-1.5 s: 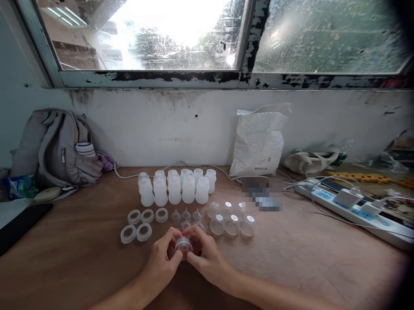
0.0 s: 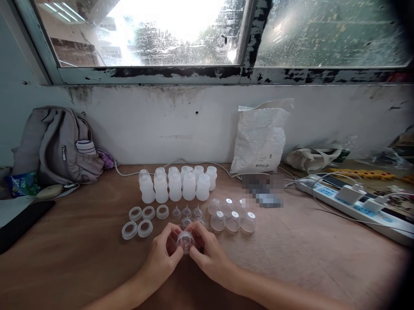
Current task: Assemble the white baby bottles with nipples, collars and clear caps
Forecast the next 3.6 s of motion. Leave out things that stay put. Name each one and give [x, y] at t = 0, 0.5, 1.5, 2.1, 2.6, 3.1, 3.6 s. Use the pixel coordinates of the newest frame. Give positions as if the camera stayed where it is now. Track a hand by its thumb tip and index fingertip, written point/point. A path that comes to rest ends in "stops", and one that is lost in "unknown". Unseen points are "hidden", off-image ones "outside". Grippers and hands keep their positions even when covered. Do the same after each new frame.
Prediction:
white collar with clear nipple: [186, 241] [185, 244] [182, 250] [176, 246] [175, 239] [162, 176] [183, 218]
white baby bottle: [202, 189] [202, 189] [202, 189] [202, 189] [205, 186] [185, 240] [182, 241]
left hand: [184, 244]/[183, 240] [182, 248]/[182, 244] [182, 247]/[179, 247] [178, 245]/[182, 231] [175, 248]/[182, 232] [164, 177]/[158, 160] [188, 228]/[190, 211]
right hand: [192, 247]/[187, 239] [194, 249]/[187, 243] [187, 252]/[184, 246] [199, 206]/[194, 201] [211, 182]/[209, 181] [197, 232]/[199, 239] [206, 226]/[201, 232]

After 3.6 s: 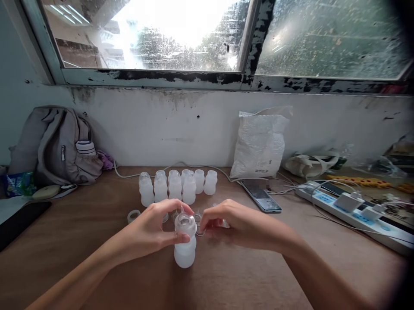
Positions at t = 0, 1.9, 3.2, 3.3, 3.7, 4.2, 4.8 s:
white collar with clear nipple: [185, 224] [194, 229] [192, 199] [193, 198] [197, 212] [198, 214] [197, 207]
white baby bottle: [185, 248] [190, 249] [179, 232] [181, 229] [186, 242] [188, 248] [183, 219]
right hand: [208, 232]/[204, 238] [192, 234]/[195, 229] [193, 201]/[190, 197] [193, 200]/[190, 194] [184, 214]/[181, 214] [186, 223]/[184, 218] [185, 212]/[182, 202]

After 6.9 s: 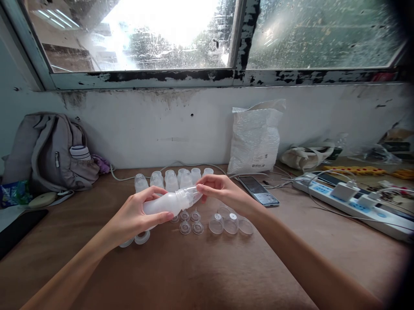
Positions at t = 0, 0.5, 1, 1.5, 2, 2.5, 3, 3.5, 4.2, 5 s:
white collar with clear nipple: [183, 199] [186, 203] [199, 244] [205, 241] [191, 207] [205, 182] [204, 179] [200, 177] stops
white baby bottle: [162, 206] [163, 209] hidden hidden [175, 214] [198, 200] [199, 192] [198, 190] [197, 187] [197, 187]
clear dome cap: [193, 195] [198, 200] [212, 243] [217, 238] [198, 203] [207, 176] [205, 174] [201, 174] stops
white collar ring: [158, 215] [158, 215] [158, 215] [158, 215] [158, 215] [158, 215] [158, 215] [158, 215] [159, 217] [172, 222]
left hand: [175, 212]/[171, 197] [177, 219]/[175, 202] [178, 268]/[181, 236] [187, 269]/[189, 238] [188, 224]/[186, 209] [178, 207]/[174, 193] [151, 215]/[150, 216] [148, 223]/[149, 229] [158, 222]/[159, 220] [171, 227]/[175, 220]
right hand: [199, 186]/[196, 191] [202, 176]/[193, 188] [199, 211]/[195, 230] [200, 209]/[203, 229] [198, 186]/[200, 194] [209, 174]/[206, 170] [204, 179]/[204, 173] [202, 187]/[203, 171] [192, 213]/[190, 213] [185, 219]/[183, 218]

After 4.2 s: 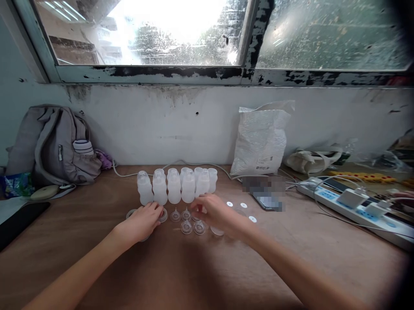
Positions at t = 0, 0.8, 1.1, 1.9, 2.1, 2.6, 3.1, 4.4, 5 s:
white collar ring: [162, 215] [175, 222] [183, 236] [186, 208] [185, 209] [183, 211] [182, 213] [184, 217] [184, 218]
clear silicone nipple: [186, 226] [186, 226] [183, 235] [186, 208] [185, 209] [183, 212] [183, 216] stops
left hand: [160, 220]/[161, 218] [173, 226]/[177, 219] [186, 243]/[189, 228] [176, 198]/[180, 198] [183, 208]/[183, 204] [181, 212]/[181, 210] [181, 218]/[181, 212] [181, 214]/[182, 215] [183, 212]/[182, 215]
right hand: [195, 213]/[193, 213] [188, 219]/[186, 218] [193, 210]/[191, 211] [189, 200]/[187, 202] [187, 202]/[185, 201] [186, 212]/[184, 208] [188, 218]/[187, 212] [189, 215]/[189, 213] [187, 213]/[188, 215]

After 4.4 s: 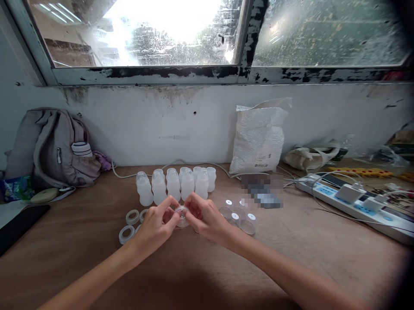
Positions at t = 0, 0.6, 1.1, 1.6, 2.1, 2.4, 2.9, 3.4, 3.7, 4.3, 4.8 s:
white collar ring: [182, 216] [182, 217] [184, 220] [183, 211] [182, 214] [179, 216] [172, 214] [177, 201] [176, 205] [173, 202] [163, 195]
clear silicone nipple: [182, 217] [182, 217] [184, 220] [183, 215] [182, 216] [179, 216] [173, 216] [177, 198] [177, 200] [173, 197] [160, 188]
white baby bottle: [211, 179] [211, 179] [211, 179] [211, 179] [211, 179] [211, 179] [211, 179] [211, 179] [211, 179] [213, 181] [186, 205]
left hand: [180, 213]/[181, 214] [181, 212]/[180, 214] [179, 216]/[180, 217] [177, 217]/[181, 209] [177, 214]/[180, 210] [176, 213]/[178, 212] [170, 210]/[169, 207] [178, 205]/[178, 189] [174, 198]/[177, 195] [171, 195]/[176, 193] [157, 191]/[162, 186]
right hand: [188, 214]/[188, 212] [185, 213]/[187, 214] [187, 217]/[189, 218] [188, 215]/[184, 208] [187, 216]/[183, 211] [184, 216]/[179, 211] [180, 221]/[173, 214] [187, 207]/[180, 204] [206, 185]/[198, 182] [219, 175]/[219, 175] [201, 195]/[204, 179]

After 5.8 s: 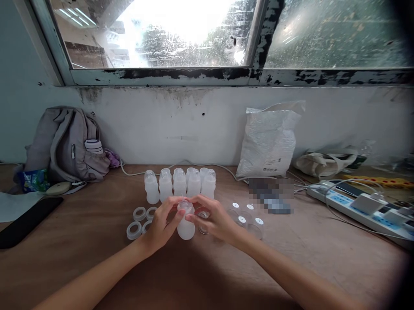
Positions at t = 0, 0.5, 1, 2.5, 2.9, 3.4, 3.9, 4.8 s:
white collar ring: [186, 208] [187, 209] [188, 210] [197, 215] [200, 219] [208, 218] [217, 225] [228, 235]
clear silicone nipple: [186, 204] [187, 205] [188, 206] [200, 206] [204, 209] [210, 210] [222, 220] [234, 229]
white baby bottle: [186, 226] [186, 223] [187, 224] [190, 254] [191, 266] [203, 246] [205, 239] [216, 252]
clear dome cap: [234, 210] [234, 210] [234, 210] [234, 210] [234, 210] [234, 210] [232, 212] [228, 217]
left hand: [183, 211]/[186, 202] [196, 230]/[189, 204] [196, 230]/[195, 214] [192, 249]/[207, 243] [200, 261]/[209, 263] [213, 242]/[210, 233] [213, 234]/[201, 216] [227, 259]/[216, 238]
right hand: [188, 220]/[184, 205] [192, 218]/[186, 206] [190, 221]/[189, 206] [191, 222]/[179, 208] [189, 231]/[180, 221] [190, 223]/[193, 217] [215, 231]/[212, 214] [251, 222]/[244, 214]

